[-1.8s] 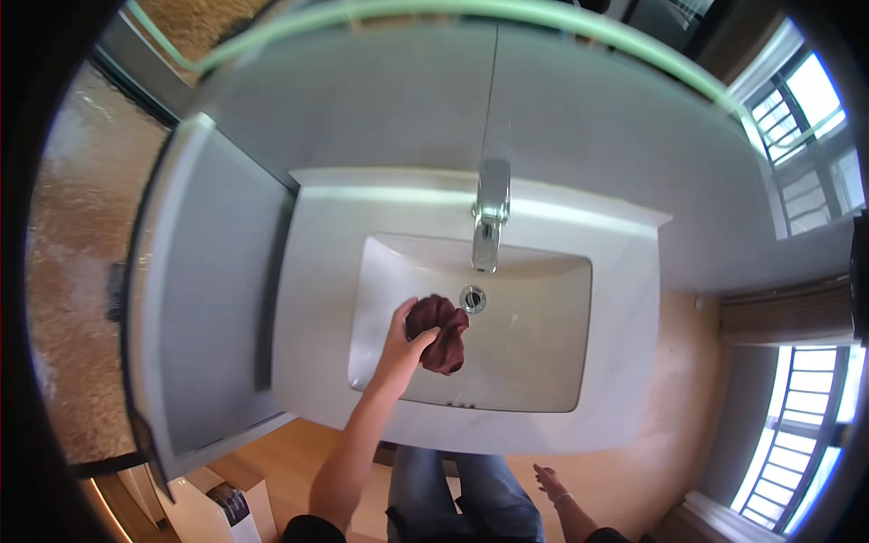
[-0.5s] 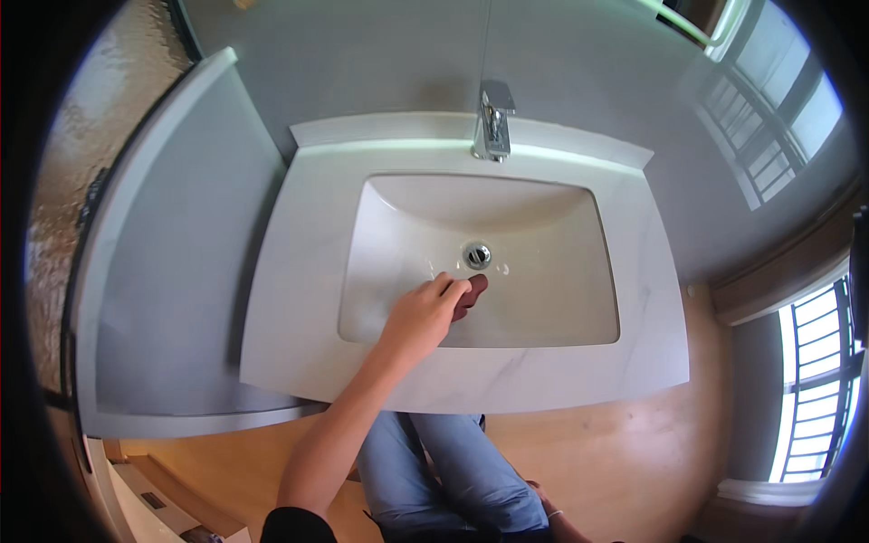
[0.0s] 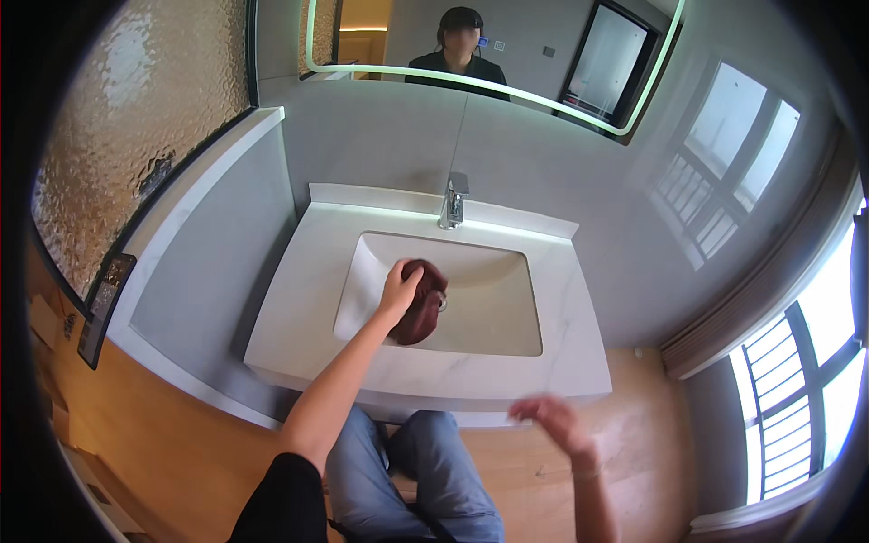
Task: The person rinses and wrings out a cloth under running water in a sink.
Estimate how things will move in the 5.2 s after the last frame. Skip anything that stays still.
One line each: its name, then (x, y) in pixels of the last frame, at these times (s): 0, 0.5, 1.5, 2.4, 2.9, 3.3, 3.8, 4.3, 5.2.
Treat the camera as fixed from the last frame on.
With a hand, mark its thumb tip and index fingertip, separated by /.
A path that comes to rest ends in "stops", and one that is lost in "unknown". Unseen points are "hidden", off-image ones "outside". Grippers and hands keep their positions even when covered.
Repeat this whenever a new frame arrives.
dark maroon cloth: (421, 301) (443, 289) (435, 304) (439, 294) (437, 282) (429, 290) (439, 294) (432, 282) (440, 281)
left hand: (416, 267)/(413, 261) (439, 262)/(445, 258) (438, 257)/(441, 266) (438, 258)/(437, 261) (429, 266)/(442, 267) (425, 261)/(436, 267) (435, 260)/(449, 267) (436, 265)/(441, 271) (424, 256)/(417, 259)
right hand: (533, 405)/(515, 402) (489, 186)/(477, 191) (444, 278)/(445, 274) (443, 279)/(448, 286) (437, 265)/(440, 264) (432, 263)/(434, 258) (440, 268)/(443, 271) (445, 262)/(442, 261) (459, 266)/(457, 270)

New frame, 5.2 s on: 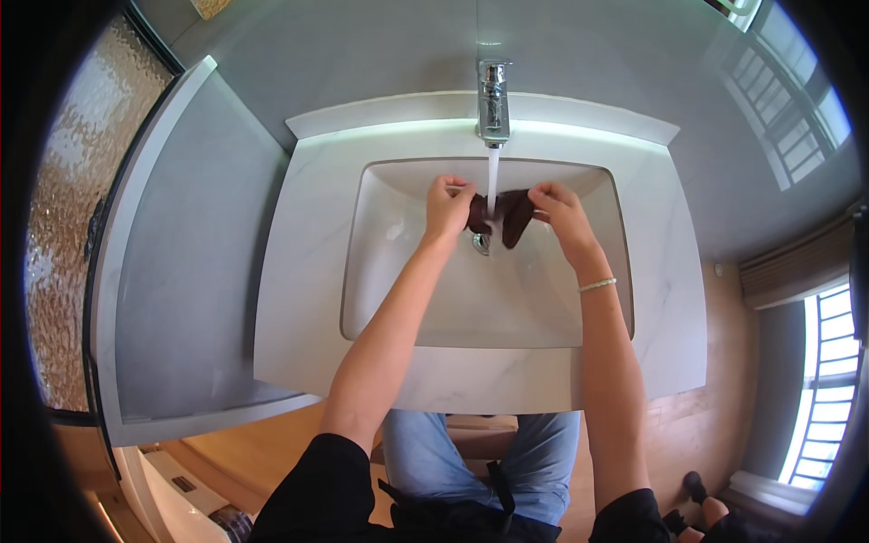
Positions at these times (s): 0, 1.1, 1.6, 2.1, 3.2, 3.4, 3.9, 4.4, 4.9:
dark maroon cloth: (502, 214) (493, 227) (502, 206) (498, 212) (510, 205) (508, 205) (477, 229) (484, 245) (472, 236)
left hand: (474, 179)/(466, 183) (487, 205)/(483, 201) (486, 203)/(480, 193) (483, 184)/(477, 188) (489, 192)/(471, 199) (482, 174)/(468, 189) (465, 176)/(483, 189) (472, 185)/(481, 196) (455, 182)/(464, 190)
right hand: (527, 193)/(524, 197) (501, 210)/(512, 198) (513, 197)/(523, 190) (517, 198)/(535, 198) (549, 164)/(542, 157) (556, 170)/(549, 167) (476, 192)/(476, 204) (483, 204)/(483, 207) (473, 210)/(476, 217)

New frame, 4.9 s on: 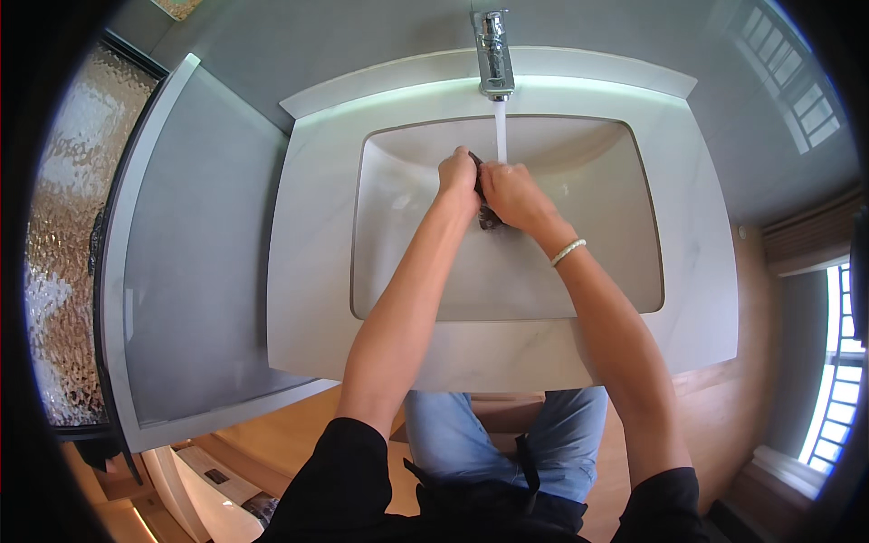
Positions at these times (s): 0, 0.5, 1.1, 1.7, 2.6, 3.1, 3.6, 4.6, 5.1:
dark maroon cloth: (485, 201) (520, 204) (512, 178) (522, 164) (502, 179) (469, 163) (481, 172) (515, 172) (523, 170)
left hand: (462, 147)/(473, 154) (521, 157)/(532, 169) (482, 132)/(477, 134) (483, 146)/(473, 161) (468, 131)/(474, 119) (437, 120)/(435, 99) (456, 118)/(466, 101) (463, 145)/(473, 116) (456, 148)/(458, 130)
right hand: (483, 174)/(487, 181) (525, 144)/(521, 155) (546, 137)/(540, 144) (575, 111)/(555, 110) (520, 151)/(518, 170) (514, 215)/(501, 207) (522, 164)/(514, 142) (559, 129)/(561, 145) (581, 117)/(575, 129)

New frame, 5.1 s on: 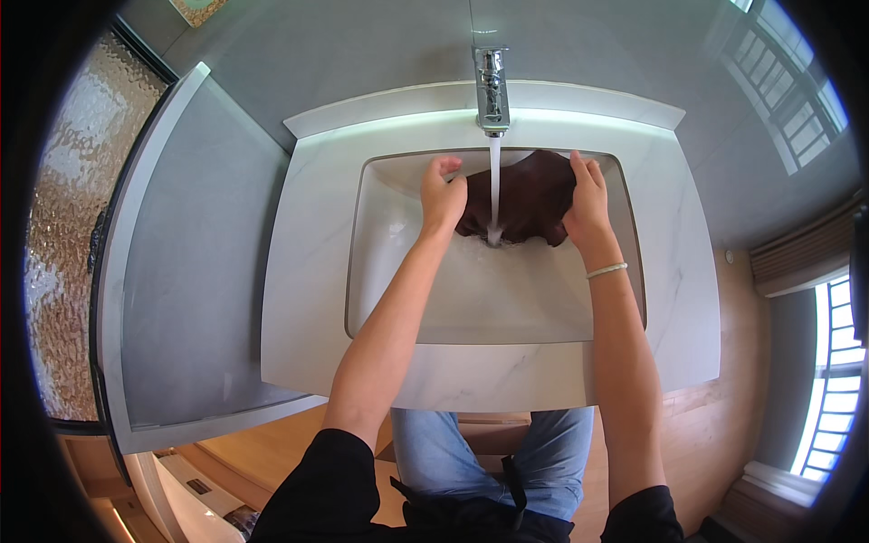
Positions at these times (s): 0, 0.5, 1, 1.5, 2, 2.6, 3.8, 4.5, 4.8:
dark maroon cloth: (519, 200) (527, 193) (506, 198) (461, 231) (504, 205) (503, 198) (517, 221) (517, 241) (517, 247)
left hand: (455, 176)/(458, 158) (478, 187)/(473, 188) (515, 200)/(520, 201) (488, 188)/(507, 199) (475, 157)/(485, 146) (472, 154)/(477, 140) (468, 145)/(469, 159) (487, 176)/(504, 189) (488, 176)/(502, 191)
right hand: (576, 150)/(569, 161) (577, 153)/(557, 139) (536, 177)/(519, 149) (497, 225)/(463, 199) (511, 219)/(508, 226) (521, 179)/(525, 185) (550, 179)/(551, 187) (505, 184)/(509, 195) (503, 190)/(506, 199)

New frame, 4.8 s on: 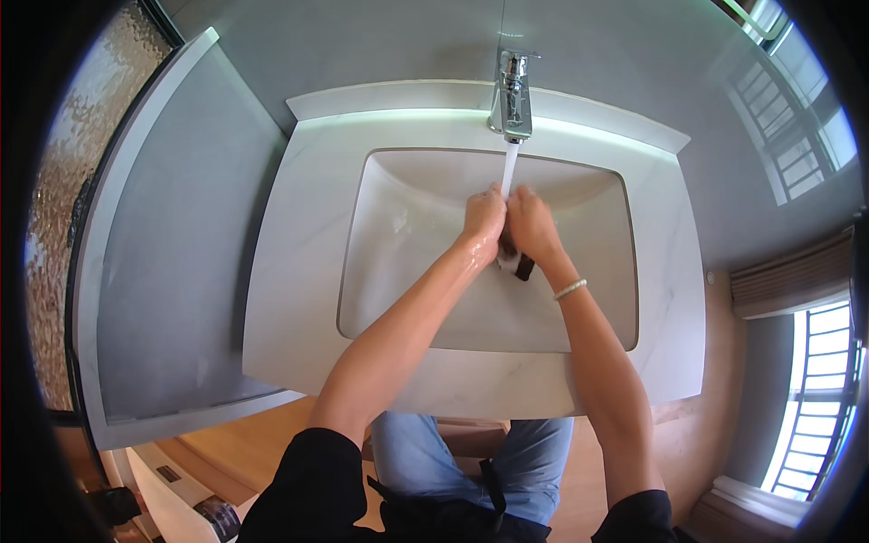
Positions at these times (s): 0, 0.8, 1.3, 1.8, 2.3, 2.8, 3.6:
dark maroon cloth: (513, 252) (509, 213) (503, 224) (510, 202) (522, 209) (511, 215) (494, 209)
left hand: (490, 178)/(503, 194) (472, 152)/(466, 156) (461, 176)/(436, 152) (476, 183)/(462, 184) (503, 162)/(529, 188) (503, 186)/(521, 194) (484, 165)/(494, 181)
right hand: (505, 194)/(506, 203) (557, 180)/(557, 179) (557, 194)/(563, 177) (558, 187)/(564, 187) (517, 181)/(525, 176) (527, 173)/(517, 175) (514, 189)/(503, 192)

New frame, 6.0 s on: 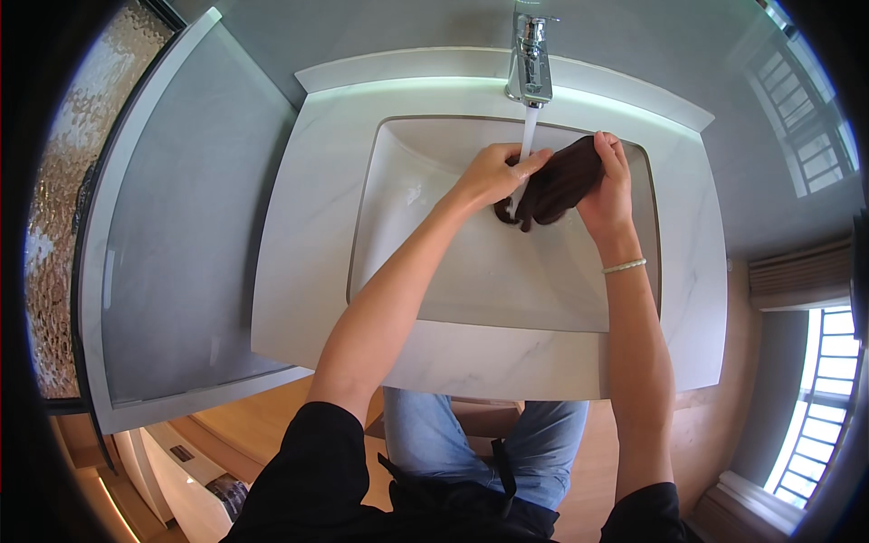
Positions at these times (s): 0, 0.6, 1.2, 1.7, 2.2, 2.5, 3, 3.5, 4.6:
dark maroon cloth: (557, 181) (518, 178) (539, 174) (536, 180) (537, 180) (545, 175) (531, 185) (513, 169) (506, 176)
left hand: (543, 158)/(533, 166) (513, 110)/(502, 113) (514, 144)/(499, 155) (533, 154)/(543, 162) (484, 124)/(499, 131) (480, 112)/(497, 119) (556, 159)/(549, 160) (512, 122)/(521, 143) (490, 112)/(500, 140)
right hand: (595, 132)/(598, 139) (528, 175)/(539, 169) (576, 132)/(553, 132) (580, 142)/(545, 141) (568, 136)/(558, 154) (575, 138)/(579, 155) (564, 140)/(542, 146) (534, 168)/(527, 165) (550, 150)/(536, 169)

